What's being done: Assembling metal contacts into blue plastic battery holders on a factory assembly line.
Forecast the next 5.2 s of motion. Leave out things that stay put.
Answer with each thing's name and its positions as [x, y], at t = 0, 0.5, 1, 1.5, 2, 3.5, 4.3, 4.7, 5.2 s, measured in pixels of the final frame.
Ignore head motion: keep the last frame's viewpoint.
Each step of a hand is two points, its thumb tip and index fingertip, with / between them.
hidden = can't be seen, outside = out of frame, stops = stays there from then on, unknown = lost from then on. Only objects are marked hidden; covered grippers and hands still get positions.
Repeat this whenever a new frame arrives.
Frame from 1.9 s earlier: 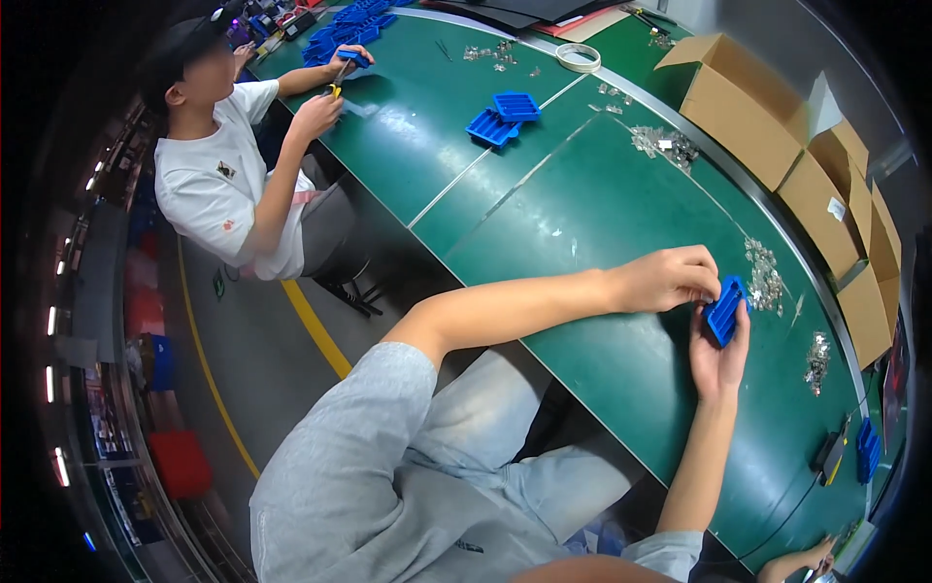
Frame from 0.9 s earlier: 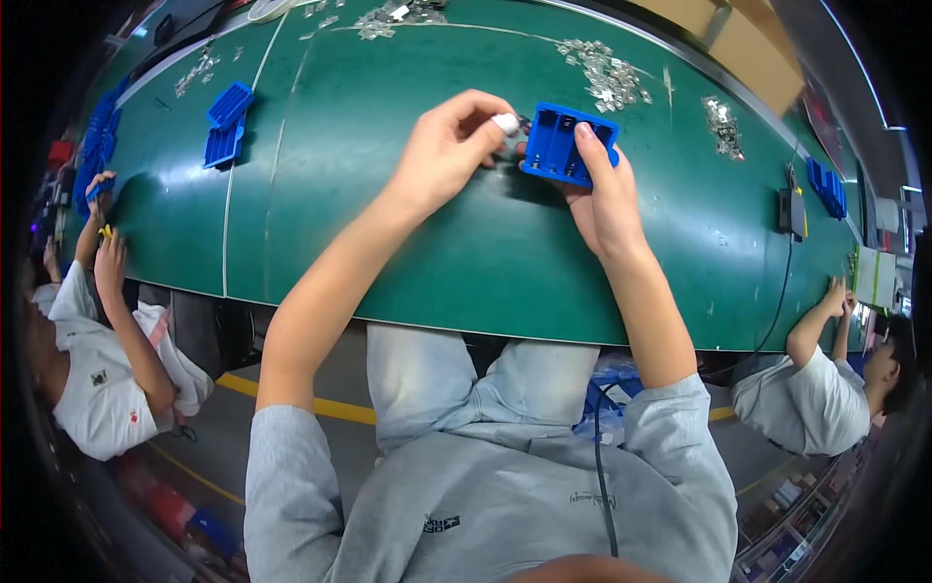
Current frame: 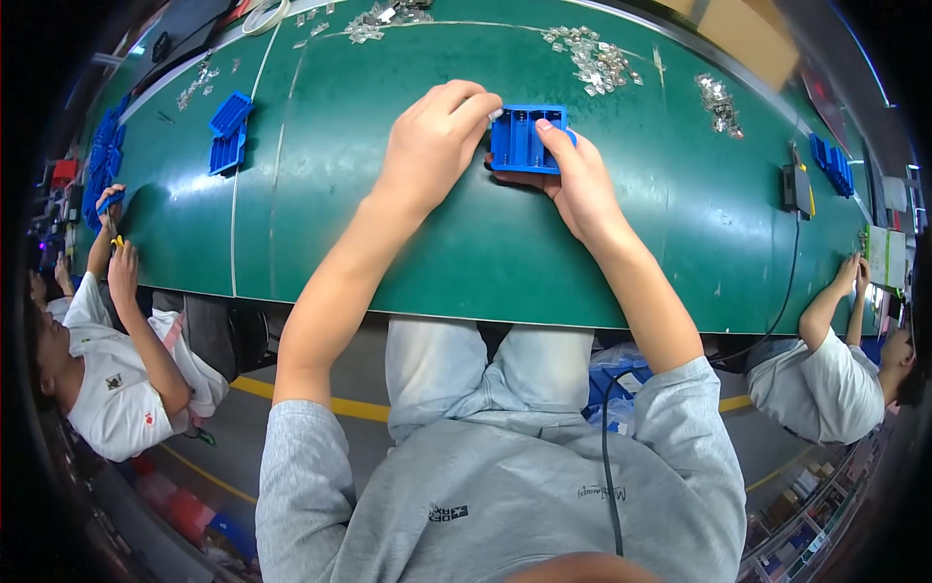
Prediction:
blue plastic battery holder: [529, 140] [530, 150] [532, 144] [539, 155] [515, 135] [499, 103] [579, 98] stops
left hand: [486, 118]/[494, 104] [497, 125]/[502, 113] [494, 110]/[515, 111] [500, 121]/[528, 112] [497, 106]/[507, 112] [705, 112]/[707, 108] [530, 94]/[532, 83] stops
right hand: [545, 119]/[512, 127] [532, 133]/[514, 134] [526, 151]/[529, 114] [511, 180]/[534, 123] [508, 148]/[517, 115] [525, 94]/[480, 93] [596, 87]/[566, 79] stops

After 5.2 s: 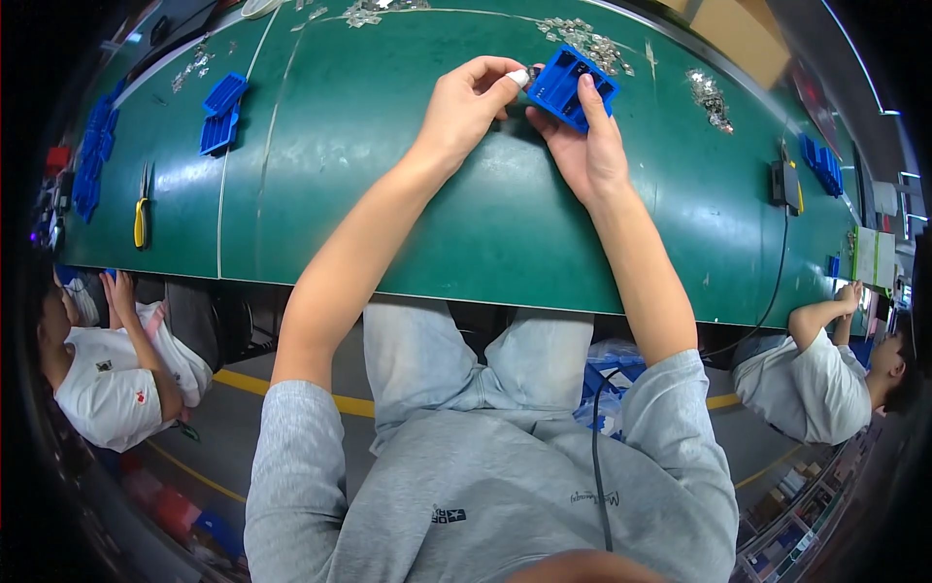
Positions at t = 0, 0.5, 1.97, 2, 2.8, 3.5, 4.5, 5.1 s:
blue plastic battery holder: [572, 89] [534, 101] [549, 117] [546, 114] [203, 163] [208, 170] stops
left hand: [522, 77]/[523, 76] [518, 69]/[519, 58] [531, 93]/[540, 81] [534, 90]/[541, 79] [190, 149]/[184, 141] [183, 153]/[196, 148] [180, 148]/[189, 144] [195, 135]/[198, 137]
right hand: [593, 76]/[559, 68] [581, 80]/[521, 82] [571, 88]/[538, 99] [574, 86]/[539, 97] [522, 100]/[510, 91] [541, 119]/[522, 108] [563, 104]/[545, 90] [643, 262]/[731, 215]

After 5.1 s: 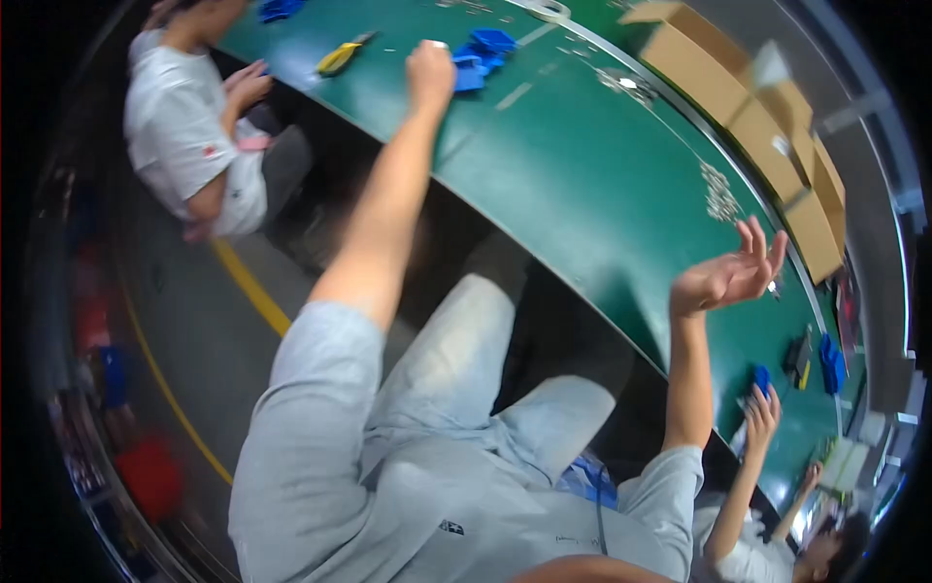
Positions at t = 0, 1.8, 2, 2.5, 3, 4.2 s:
blue plastic battery holder: hidden [670, 138] [663, 122] [711, 210] [674, 205] [676, 198]
left hand: [442, 46]/[437, 49] [672, 170]/[663, 138] [671, 148]/[652, 120] [692, 188]/[692, 170] [628, 79]/[635, 60] unknown

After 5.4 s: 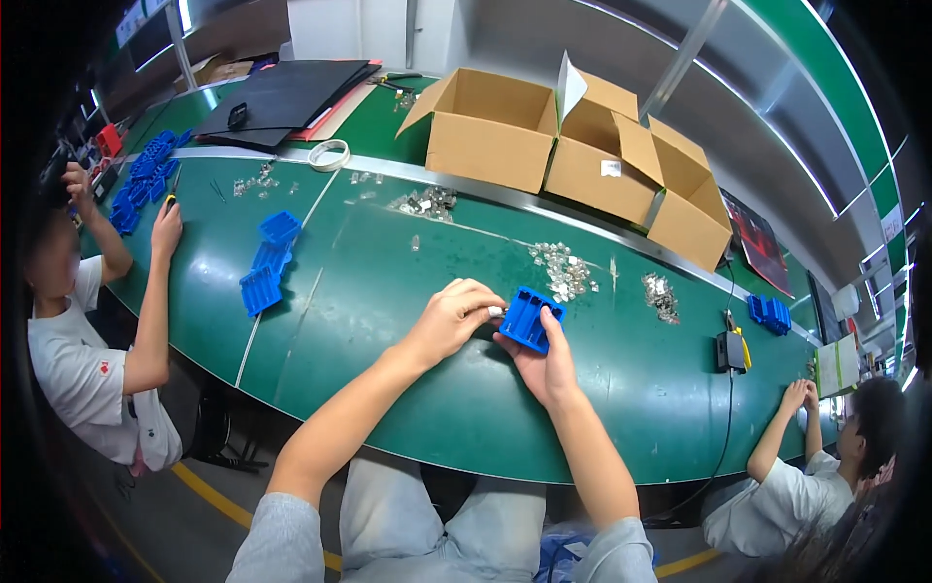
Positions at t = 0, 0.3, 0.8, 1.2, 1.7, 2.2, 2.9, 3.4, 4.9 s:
blue plastic battery holder: [532, 321] [540, 319] [522, 332] [512, 336] [521, 346] [532, 331] [602, 306] [534, 321] [532, 329]
small metal contact: [504, 310] [511, 305] [501, 291] [512, 310] hidden hidden hidden hidden hidden
small metal contact: hidden hidden hidden hidden hidden hidden [558, 274] [509, 293] hidden
left hand: [494, 310]/[502, 302] [499, 308]/[506, 302] [490, 295]/[490, 291] [501, 311]/[504, 304] [507, 322]/[507, 314] [505, 307]/[508, 301] [550, 276]/[552, 270] [502, 296]/[506, 290] [521, 308]/[537, 303]
right hand: [550, 308]/[521, 303] [555, 308]/[533, 299] [544, 313]/[516, 309] [534, 320]/[507, 320] [530, 324]/[516, 323] [547, 309]/[537, 316] [632, 299]/[605, 291] [548, 304]/[524, 306] [527, 335]/[536, 309]

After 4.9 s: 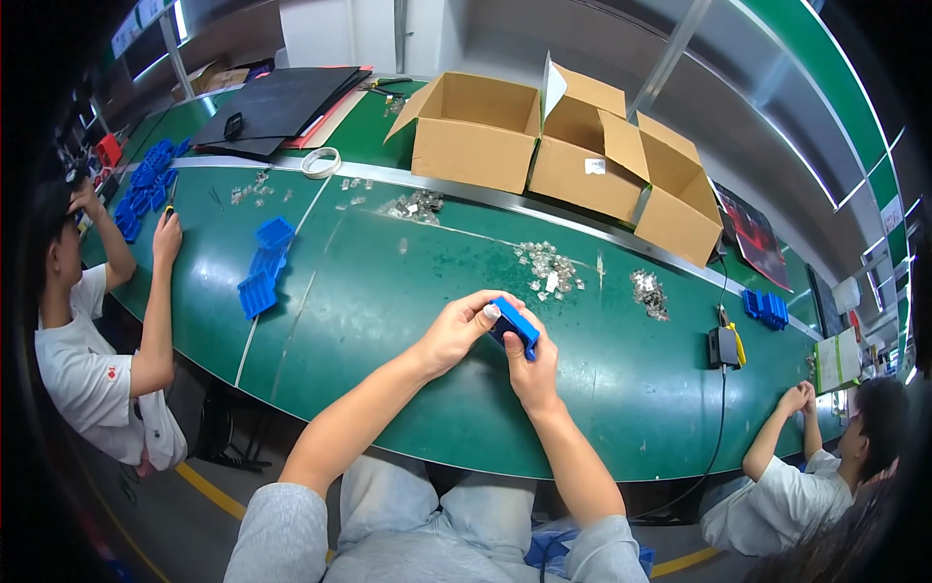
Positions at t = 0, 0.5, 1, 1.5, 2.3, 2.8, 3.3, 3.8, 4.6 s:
blue plastic battery holder: [513, 326] [505, 342] [509, 317] [501, 301] [544, 309] stops
small metal contact: hidden hidden hidden hidden [493, 289] [505, 292] [517, 294] [512, 295] [516, 301]
left hand: [500, 306]/[517, 301] [490, 325]/[514, 314] [521, 279]/[526, 262] [636, 299]/[633, 294] [489, 290]/[492, 282] [502, 308]/[512, 298] [510, 299]/[513, 297] [505, 295]/[507, 295] [509, 307]/[512, 308]
right hand: [507, 333]/[518, 307] [492, 356]/[511, 321] [518, 300]/[497, 296] [520, 290]/[491, 284] [566, 294]/[535, 288] [561, 299]/[536, 296] stops

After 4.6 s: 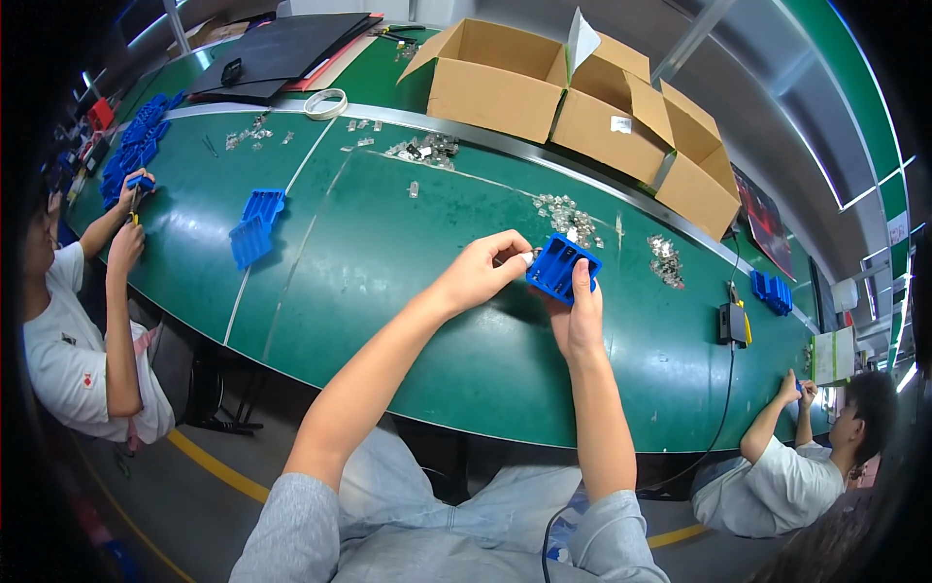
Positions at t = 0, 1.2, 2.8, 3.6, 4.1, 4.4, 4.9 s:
blue plastic battery holder: [250, 243] [250, 243] [250, 243] [219, 228] [227, 228] stops
blue plastic battery holder: [564, 270] [528, 280] [235, 219] [186, 230] [189, 218] stops
blue plastic battery holder: [264, 207] [264, 207] [264, 207] [240, 196] [232, 194] stops
left hand: [529, 259]/[530, 261] [528, 257]/[532, 248] [221, 208]/[221, 205] [260, 215]/[250, 200] [355, 192]/[352, 168] [406, 187]/[409, 173] [416, 196]/[419, 189]
right hand: [589, 259]/[557, 247] [563, 261]/[515, 259] [511, 278]/[503, 267] [537, 276]/[531, 266] [537, 276]/[533, 264] [549, 282]/[541, 274] [527, 296]/[517, 292]

